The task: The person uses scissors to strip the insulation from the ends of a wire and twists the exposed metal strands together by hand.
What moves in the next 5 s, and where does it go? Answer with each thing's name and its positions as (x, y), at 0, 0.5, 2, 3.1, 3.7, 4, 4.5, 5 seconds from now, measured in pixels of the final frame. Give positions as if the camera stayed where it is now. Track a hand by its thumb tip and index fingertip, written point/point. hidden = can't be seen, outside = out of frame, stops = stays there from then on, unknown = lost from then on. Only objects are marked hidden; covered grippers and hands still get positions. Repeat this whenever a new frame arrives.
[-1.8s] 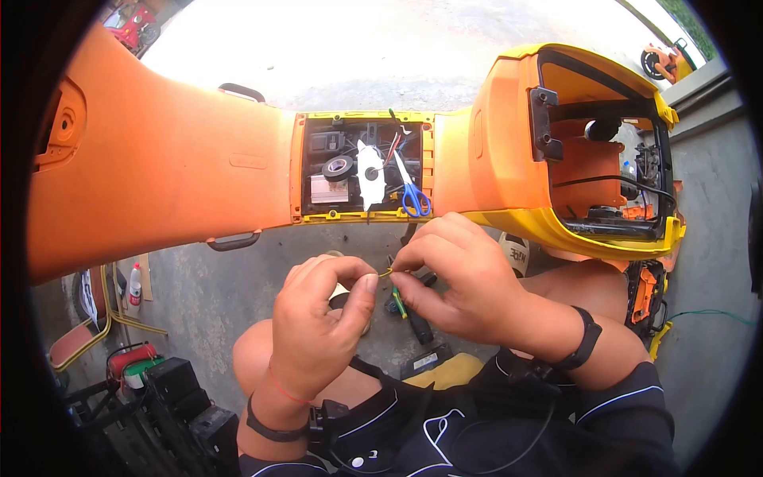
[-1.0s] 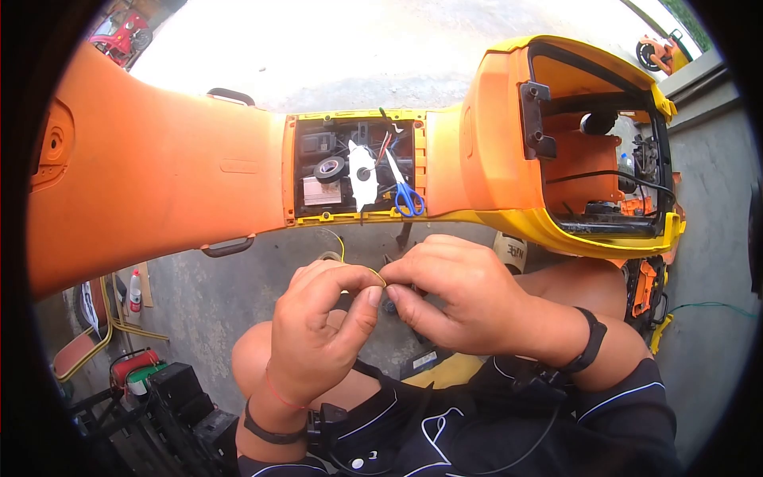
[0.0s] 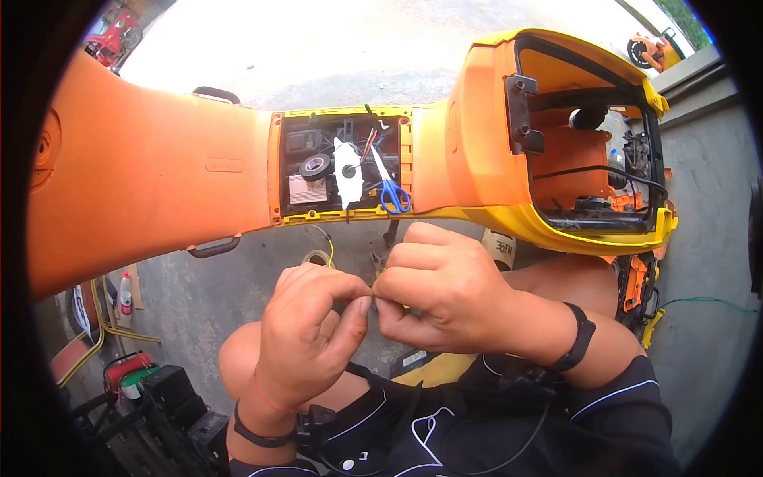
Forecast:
thin yellow wire: (331, 253) (350, 274) (350, 278) (314, 253) (314, 262) (314, 266) (314, 274) (351, 265)
left hand: (365, 303)/(361, 295) (364, 303)/(357, 296) (367, 308)/(366, 301) (360, 297)/(353, 287) (345, 313)/(338, 293) (336, 313)/(330, 302) (343, 310)/(339, 300) (357, 309)/(352, 303)
right hand: (393, 297)/(392, 293) (390, 297)/(383, 288) (390, 304)/(401, 304) (377, 281)/(371, 273) (362, 294)/(351, 287) (354, 304)/(348, 293) (357, 299)/(354, 292) (369, 301)/(376, 287)

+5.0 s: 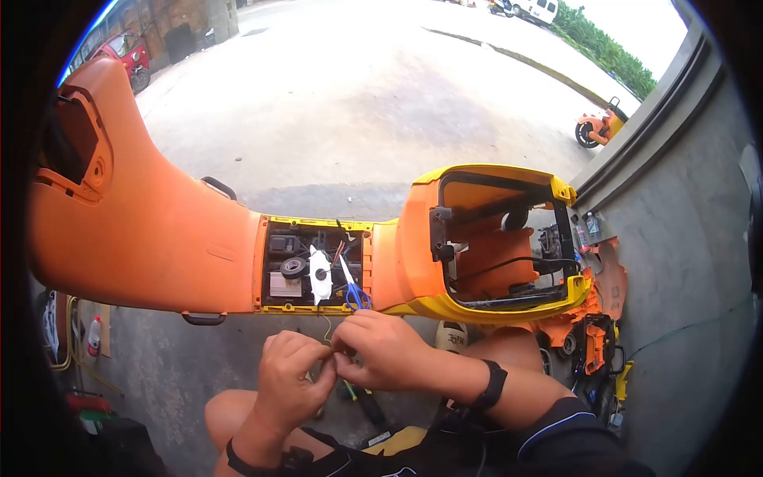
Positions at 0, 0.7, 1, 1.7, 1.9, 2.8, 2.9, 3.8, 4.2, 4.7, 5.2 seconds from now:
thin yellow wire: (328, 332) (321, 336) (322, 338) (335, 344) (331, 344) (327, 345) (328, 346) (327, 353) (326, 359) (317, 349) (302, 360)
left hand: (331, 362)/(328, 356) (338, 366)/(336, 360) (337, 368)/(335, 362) (328, 373)/(326, 366) (328, 370)/(324, 362) (331, 365)/(332, 357) (332, 366)/(333, 359) (320, 365)/(320, 360) (320, 369)/(321, 369) (309, 358)/(310, 360) (284, 367)/(285, 367)
right hand: (340, 356)/(344, 346) (349, 358)/(349, 349) (350, 360)/(350, 352) (360, 348)/(362, 340) (348, 363)/(346, 354) (347, 359)/(358, 358) (348, 360)/(351, 357) (338, 356)/(335, 349) (346, 351)/(338, 347) (341, 343)/(332, 344) (323, 366)/(322, 362)

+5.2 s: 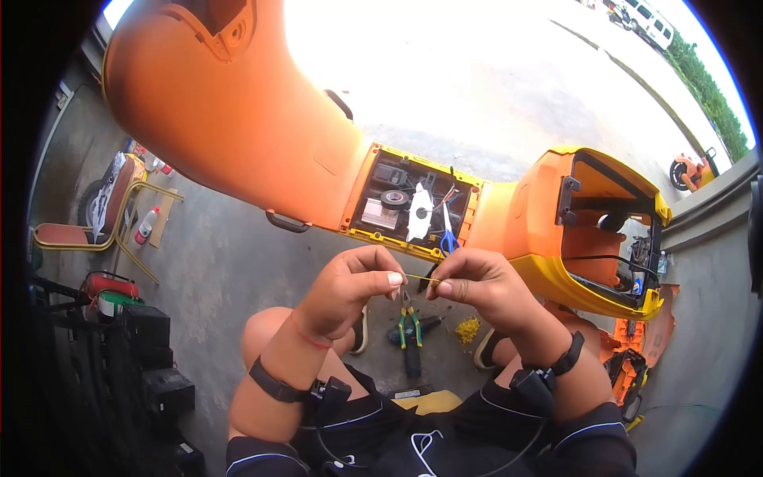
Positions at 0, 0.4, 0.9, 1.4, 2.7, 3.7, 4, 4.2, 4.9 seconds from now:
blue-handled scissors: (448, 231) (448, 231) (448, 231) (448, 230) (495, 244) (495, 283) (496, 284) stops
thin yellow wire: (418, 277) (404, 241) (416, 245) (380, 240) (379, 279) (429, 295) (429, 299) (430, 299) (436, 298)
left hand: (396, 280)/(396, 280) (362, 237)/(372, 234) (411, 248)/(419, 240) (374, 231)/(384, 228) (393, 281)/(402, 279) (425, 297)/(432, 297) (420, 299)/(430, 300) (420, 300)/(429, 300) (426, 300)/(436, 294)
right hand: (440, 288)/(437, 285) (437, 264)/(434, 261) (413, 260)/(408, 257) (445, 231)/(452, 233) (501, 285)/(490, 252) (529, 286)/(513, 259) (529, 283)/(513, 261) (532, 284)/(514, 263) (541, 283)/(520, 264)

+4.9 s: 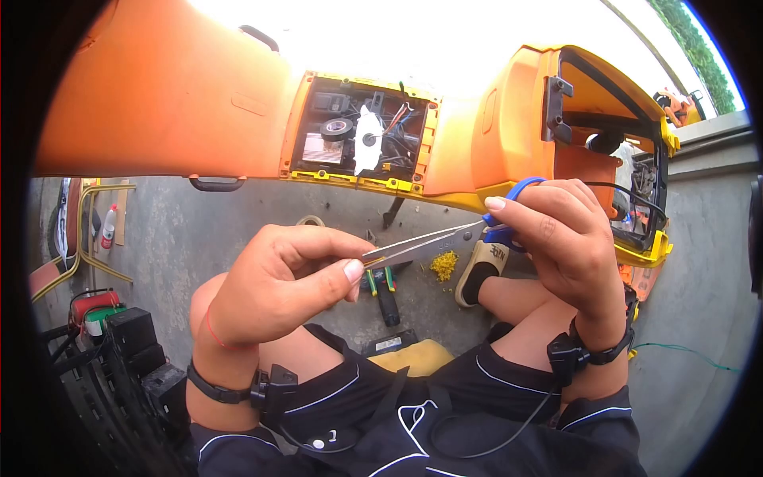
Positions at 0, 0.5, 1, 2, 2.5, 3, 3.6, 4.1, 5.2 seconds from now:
blue-handled scissors: (469, 233) (469, 234) (464, 237) (444, 234) (426, 221) (388, 260) (406, 225) (421, 224) (401, 162)
thin yellow wire: (371, 262) (372, 266) (368, 266) (349, 263) (356, 249) (330, 227) (303, 204) hidden (350, 225)
left hand: (354, 269)/(372, 255) (358, 272)/(378, 260) (350, 270)/(374, 260) (334, 267)/(358, 260) (341, 261)/(362, 250) (334, 258)/(349, 250) (296, 217)/(306, 178) (305, 236)/(343, 183) (339, 231)/(349, 222)
right hand: (528, 228)/(495, 203) (522, 232)/(493, 209) (519, 231)/(490, 210) (496, 239)/(468, 206) (466, 259)/(456, 189) (436, 294)/(410, 241) (452, 275)/(443, 208) (465, 270)/(458, 208) (425, 217)/(407, 176)

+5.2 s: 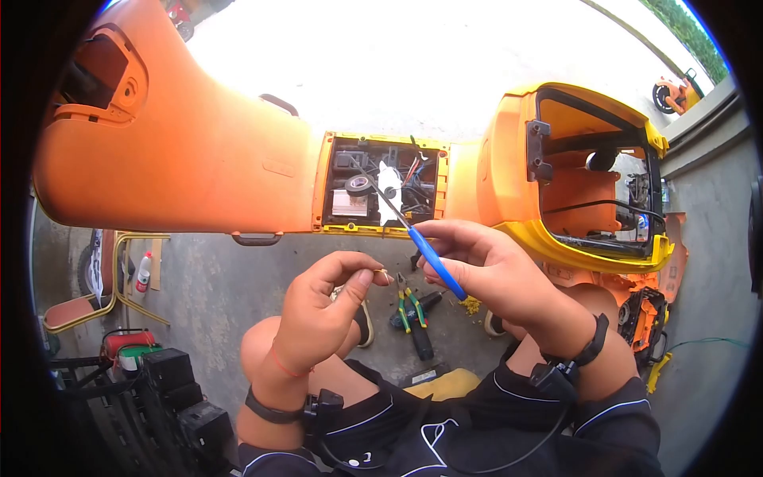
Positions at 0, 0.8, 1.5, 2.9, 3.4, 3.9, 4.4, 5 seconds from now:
blue-handled scissors: (407, 225) (388, 221) (395, 200) (364, 205) (363, 214) (380, 180) (357, 181) (336, 184)
thin yellow wire: (377, 272) (380, 265) (372, 227) (386, 257) (397, 273) (379, 240) (409, 272) (409, 269)
left hand: (369, 277)/(376, 270) (367, 264)/(368, 252) (367, 277)/(360, 250) (387, 275)/(391, 269) (384, 275)/(391, 267) (374, 273)/(385, 269) (403, 287)/(412, 280) (408, 293)/(417, 279)
right hand: (430, 263)/(416, 231) (395, 272)/(385, 231) (398, 253)/(399, 207) (396, 242)/(376, 204) (393, 247)/(373, 219) (402, 225)/(387, 195) (380, 226)/(373, 189) (374, 227)/(365, 192)

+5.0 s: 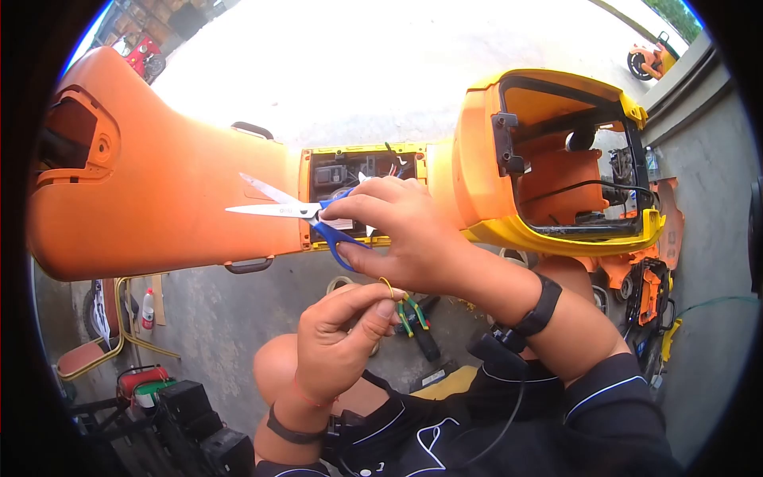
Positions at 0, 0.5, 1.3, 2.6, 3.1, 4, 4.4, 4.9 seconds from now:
blue-handled scissors: (305, 211) (345, 252) (357, 282) (357, 285) (355, 285) (364, 285) (363, 285) (394, 224)
thin yellow wire: (387, 284) (332, 265) (302, 253) (298, 258) (301, 259) (291, 260) (284, 256) (311, 251)
left hand: (389, 307)/(396, 292) (339, 283)/(340, 264) (336, 283)/(327, 270) (338, 286)/(328, 275) (335, 287)/(327, 278) (340, 288)/(332, 279) (338, 289)/(329, 278) (338, 280)/(332, 265)
right hand: (349, 247)/(334, 214) (393, 300)/(375, 234) (393, 320)/(386, 268) (396, 323)/(381, 268) (396, 321)/(379, 267) (403, 321)/(388, 270) (405, 319)/(388, 270) (421, 289)/(410, 221)

